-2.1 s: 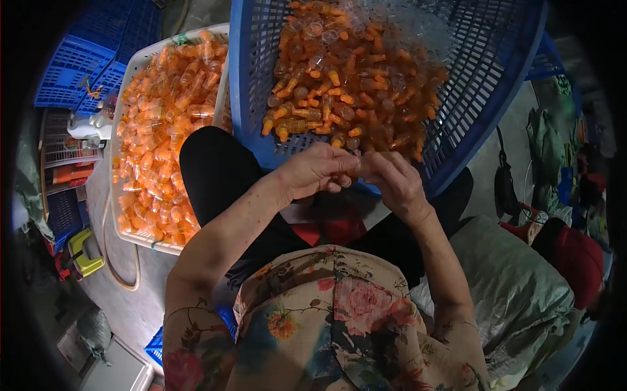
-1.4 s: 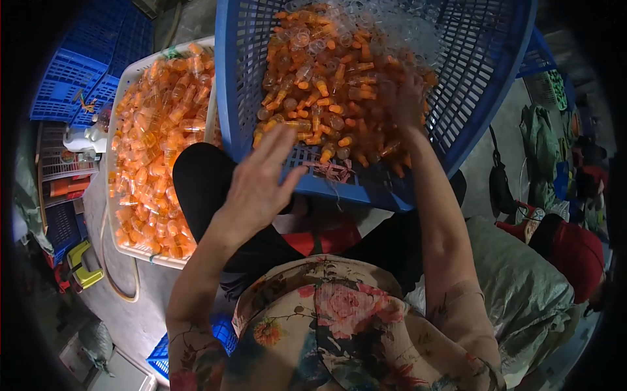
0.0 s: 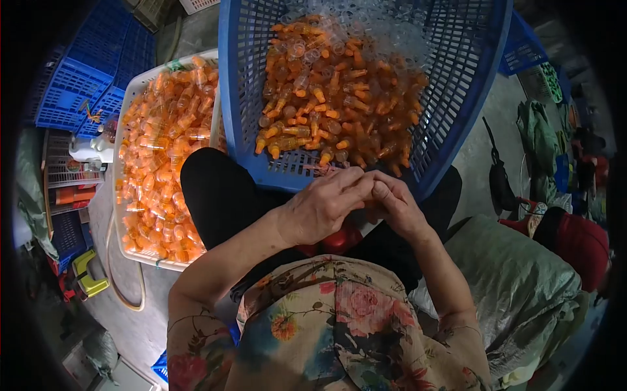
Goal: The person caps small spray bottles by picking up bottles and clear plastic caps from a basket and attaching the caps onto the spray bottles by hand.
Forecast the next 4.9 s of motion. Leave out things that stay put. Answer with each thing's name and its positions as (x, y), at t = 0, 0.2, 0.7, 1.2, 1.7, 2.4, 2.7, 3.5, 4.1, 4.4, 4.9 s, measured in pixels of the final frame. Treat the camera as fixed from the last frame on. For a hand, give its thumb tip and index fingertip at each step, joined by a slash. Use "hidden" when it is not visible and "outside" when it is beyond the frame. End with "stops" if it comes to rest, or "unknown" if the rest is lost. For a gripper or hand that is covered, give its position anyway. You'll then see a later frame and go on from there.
orange spray bottle: hidden (260, 162) (283, 170) (157, 148) hidden hidden hidden hidden hidden hidden hidden
clear plastic cap: hidden (277, 157) (301, 169) hidden hidden hidden hidden hidden hidden hidden hidden
orange spray bottle: hidden hidden hidden hidden (318, 134) (294, 154) (323, 152) (338, 174) (333, 198) hidden hidden
clear plastic cap: hidden hidden hidden hidden hidden (364, 128) (383, 159) (379, 180) (347, 195) hidden hidden
left hand: (357, 200)/(372, 178) (255, 179)/(260, 155) (277, 168)/(288, 161) (169, 178)/(141, 144) (317, 124)/(323, 123) (291, 151)/(300, 143) (330, 155)/(329, 140) (331, 168)/(335, 167) (326, 208)/(335, 185) (258, 161)/(253, 127) (310, 155)/(311, 133)
right hand: (374, 188)/(357, 187) (349, 137)/(348, 122) (303, 185)/(287, 151) (364, 88)/(363, 71) (324, 144)/(321, 117) (358, 127)/(361, 110) (380, 161)/(380, 151) (381, 190)/(385, 172) (352, 190)/(338, 179) (366, 140)/(351, 117) (393, 167)/(396, 154)

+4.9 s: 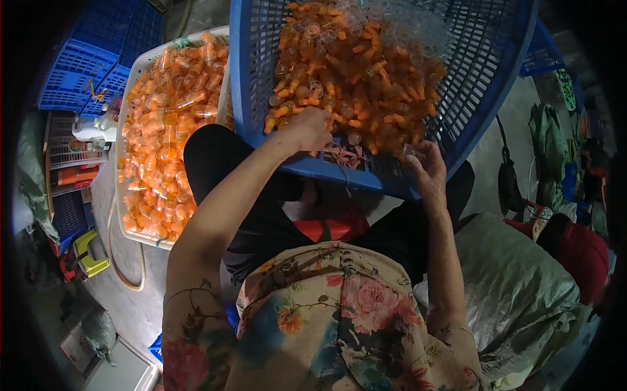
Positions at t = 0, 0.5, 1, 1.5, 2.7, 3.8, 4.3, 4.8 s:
orange spray bottle: (326, 125) (357, 166) (365, 170) hidden hidden hidden hidden hidden
clear plastic cap: (410, 152) (385, 167) (380, 169) hidden hidden hidden hidden hidden
clear plastic cap: hidden hidden hidden hidden (380, 154) (363, 163) hidden hidden
left hand: (322, 138)/(323, 115) (355, 157)/(360, 156) (365, 180)/(373, 155) (275, 121)/(283, 93) (325, 102)/(317, 67) (351, 177)/(352, 150) (170, 160)/(129, 140) (155, 88)/(141, 79)
right hand: (408, 155)/(412, 142) (388, 168)/(385, 151) (385, 161)/(371, 166) (381, 128)/(401, 110) (386, 153)/(384, 142) (365, 166)/(358, 154) (193, 149)/(172, 113) (219, 120)/(185, 114)

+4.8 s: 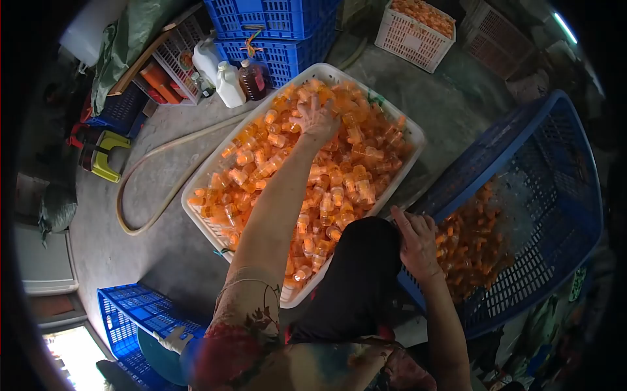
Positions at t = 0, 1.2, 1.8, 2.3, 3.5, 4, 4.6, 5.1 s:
orange spray bottle: hidden hidden hidden (443, 260) (436, 301) (442, 300) (456, 318) hidden
clear plastic cap: hidden hidden hidden hidden hidden (467, 297) (459, 318) hidden
left hand: (339, 121)/(331, 97) (320, 176)/(306, 152) (454, 264)/(464, 253) (445, 261)/(445, 254) (438, 304)/(434, 295) (440, 295)/(438, 295) (446, 324)/(461, 315) (426, 264)/(450, 249)
right hand: (407, 230)/(397, 206) (405, 233)/(397, 218) (465, 299)/(467, 294) (489, 226)/(498, 207) (471, 266)/(482, 249) (463, 302)/(472, 289) (463, 314)/(453, 317) (463, 277)/(471, 260)

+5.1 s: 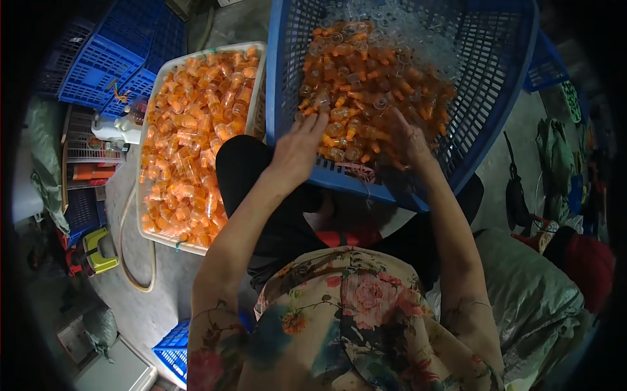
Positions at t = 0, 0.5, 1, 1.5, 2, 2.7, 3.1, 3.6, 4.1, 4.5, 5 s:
orange spray bottle: hidden (358, 165) (372, 188) hidden hidden hidden hidden hidden hidden hidden hidden
clear plastic cap: hidden (396, 170) (384, 188) hidden hidden hidden hidden hidden hidden hidden hidden
orange spray bottle: hidden hidden hidden hidden (337, 139) (358, 152) (374, 189) (293, 159) hidden hidden hidden
clear plastic cap: hidden hidden hidden hidden (397, 163) (421, 174) (391, 190) (314, 151) hidden hidden hidden
orange spray bottle: hidden hidden hidden hidden hidden hidden hidden hidden hidden (358, 149) (374, 171)
left hand: (308, 146)/(322, 115) (356, 168)/(356, 158) (375, 199)/(378, 180) (320, 140)/(310, 108) (340, 142)/(334, 138) (363, 162)/(359, 148) (379, 174)/(381, 180) (299, 169)/(294, 144) (341, 139)/(339, 113) (354, 140)/(355, 136) (385, 182)/(384, 162)
right hand: (393, 135)/(389, 113) (400, 180)/(400, 160) (388, 186)/(376, 182) (380, 161)/(383, 146) (402, 165)/(402, 156) (423, 180)/(425, 168) (403, 191)/(398, 179) (384, 159)/(386, 136) (404, 145)/(407, 129) (393, 177)/(396, 153) (396, 174)/(388, 169)

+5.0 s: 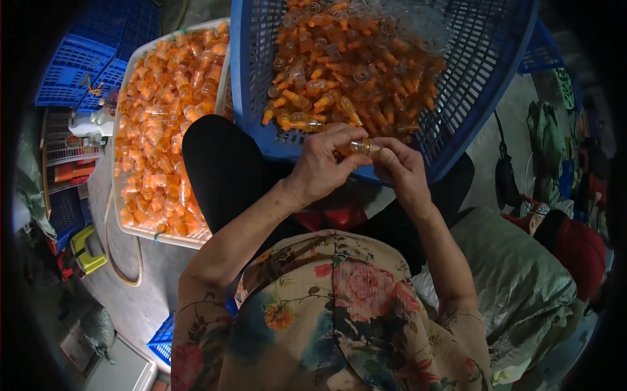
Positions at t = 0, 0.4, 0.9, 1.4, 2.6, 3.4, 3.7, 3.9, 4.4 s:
orange spray bottle: (353, 148) (267, 132) hidden hidden hidden hidden hidden hidden hidden
clear plastic cap: (372, 149) (286, 126) hidden hidden hidden hidden hidden hidden hidden
orange spray bottle: hidden hidden (321, 103) (299, 124) (263, 129) hidden hidden hidden hidden
orange spray bottle: hidden hidden hidden hidden hidden (365, 113) (364, 148) (370, 151) (286, 145)
clear plastic cap: hidden hidden hidden hidden hidden (401, 124) (384, 146) (388, 149) (304, 141)
left hand: (366, 160)/(365, 137) (266, 153)/(268, 121) (313, 125)/(317, 109) (300, 128)/(298, 111) (264, 147)/(262, 112) (359, 115)/(362, 113) (363, 135)/(369, 143) (377, 154)/(384, 152) (281, 160)/(297, 134)
right hand: (378, 150)/(369, 144) (322, 120)/(307, 108) (367, 94)/(363, 78) (366, 79)/(364, 63) (356, 125)/(352, 103) (405, 132)/(406, 112) (394, 154)/(391, 131) (390, 162)/(389, 139) (315, 132)/(295, 133)

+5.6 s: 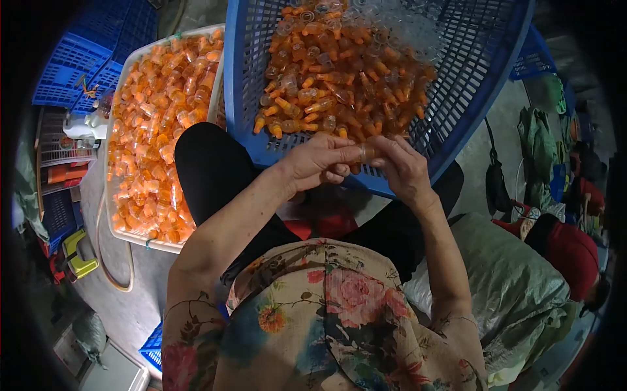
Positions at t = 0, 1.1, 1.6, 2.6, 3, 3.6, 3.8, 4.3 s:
orange spray bottle: hidden hidden hidden (328, 156) (333, 156) (293, 170) (267, 159) (309, 169)
clear plastic cap: hidden hidden (370, 140) (348, 153) (344, 157) (318, 164) (283, 146) (324, 156)
left hand: (358, 156)/(365, 152) (268, 144)/(269, 135) (288, 128)/(291, 109) (326, 147)/(337, 155) (323, 164)/(332, 145) (293, 176)/(297, 158) (250, 159)/(271, 157) (315, 174)/(313, 144)
right hand: (373, 156)/(374, 139) (291, 87)/(279, 71) (371, 139)/(374, 128) (356, 156)/(351, 141) (349, 150)/(336, 148) (313, 105)/(321, 88) (307, 121)/(312, 89) (336, 144)/(330, 139)

